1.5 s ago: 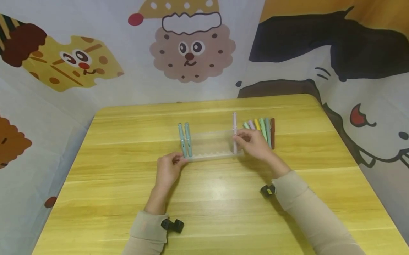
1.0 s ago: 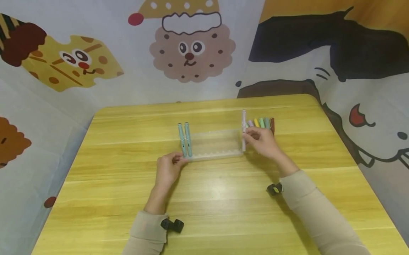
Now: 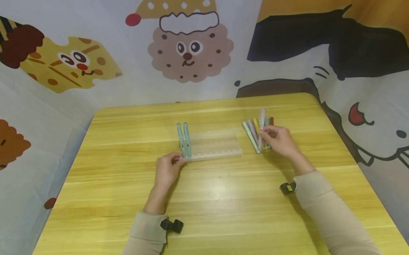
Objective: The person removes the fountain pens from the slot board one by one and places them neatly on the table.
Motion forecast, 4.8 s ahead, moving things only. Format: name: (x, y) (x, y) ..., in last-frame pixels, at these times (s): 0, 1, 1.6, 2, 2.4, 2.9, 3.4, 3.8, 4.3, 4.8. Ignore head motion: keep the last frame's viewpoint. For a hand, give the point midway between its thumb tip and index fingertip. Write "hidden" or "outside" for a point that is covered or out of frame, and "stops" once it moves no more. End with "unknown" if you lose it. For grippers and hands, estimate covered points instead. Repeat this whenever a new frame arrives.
pale pink fountain pen: (261, 129) (275, 126) (281, 128) (280, 129) (278, 131) (274, 131) stops
right hand: (261, 132) (276, 130) (281, 132) (280, 133) (279, 133) (278, 134) (275, 127) (261, 129) (241, 133) (229, 135)

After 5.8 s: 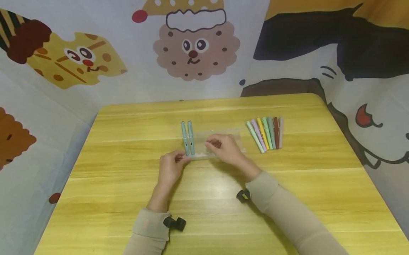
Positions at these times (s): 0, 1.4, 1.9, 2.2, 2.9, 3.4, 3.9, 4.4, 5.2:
teal fountain pen: (192, 138) (191, 137) (196, 135) (201, 135) (214, 134) (223, 132) (232, 132) (245, 131) (262, 127)
right hand: (206, 144) (190, 145) (195, 141) (200, 141) (213, 139) (223, 139) (233, 136) (244, 136) (261, 133)

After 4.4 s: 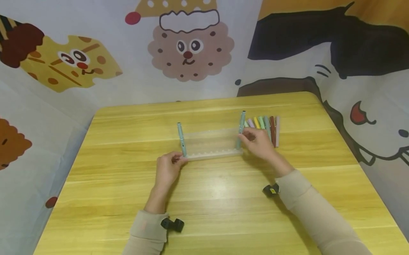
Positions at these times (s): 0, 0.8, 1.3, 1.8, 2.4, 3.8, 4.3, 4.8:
teal fountain pen: (241, 130) (258, 126) (267, 126) (281, 125) (286, 128) (283, 131) stops
right hand: (240, 136) (257, 132) (267, 132) (280, 130) (287, 130) (285, 132) (280, 125) (256, 127)

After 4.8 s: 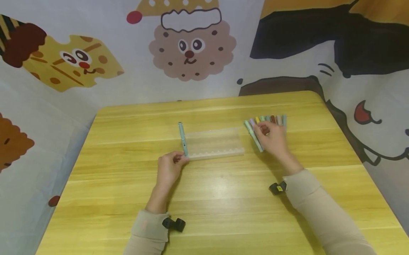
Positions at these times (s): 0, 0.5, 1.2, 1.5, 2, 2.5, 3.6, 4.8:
teal fountain pen: (183, 139) (183, 139) (183, 139) (183, 139) (183, 139) (183, 139) (183, 139) (194, 134)
right hand: (258, 126) (243, 130) (223, 138) (213, 142) (203, 145) (195, 146) (183, 148) (194, 141)

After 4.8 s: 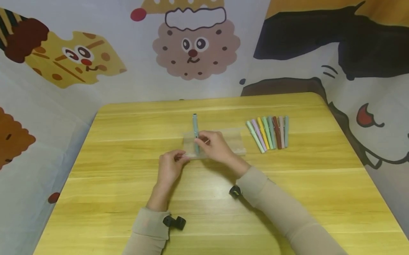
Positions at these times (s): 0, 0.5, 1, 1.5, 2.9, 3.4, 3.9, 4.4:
teal fountain pen: (196, 134) (207, 132) (219, 132) (231, 130) (264, 127) (277, 127) (291, 125) hidden
right hand: (196, 140) (207, 139) (219, 140) (230, 137) (263, 133) (277, 132) (290, 130) unknown

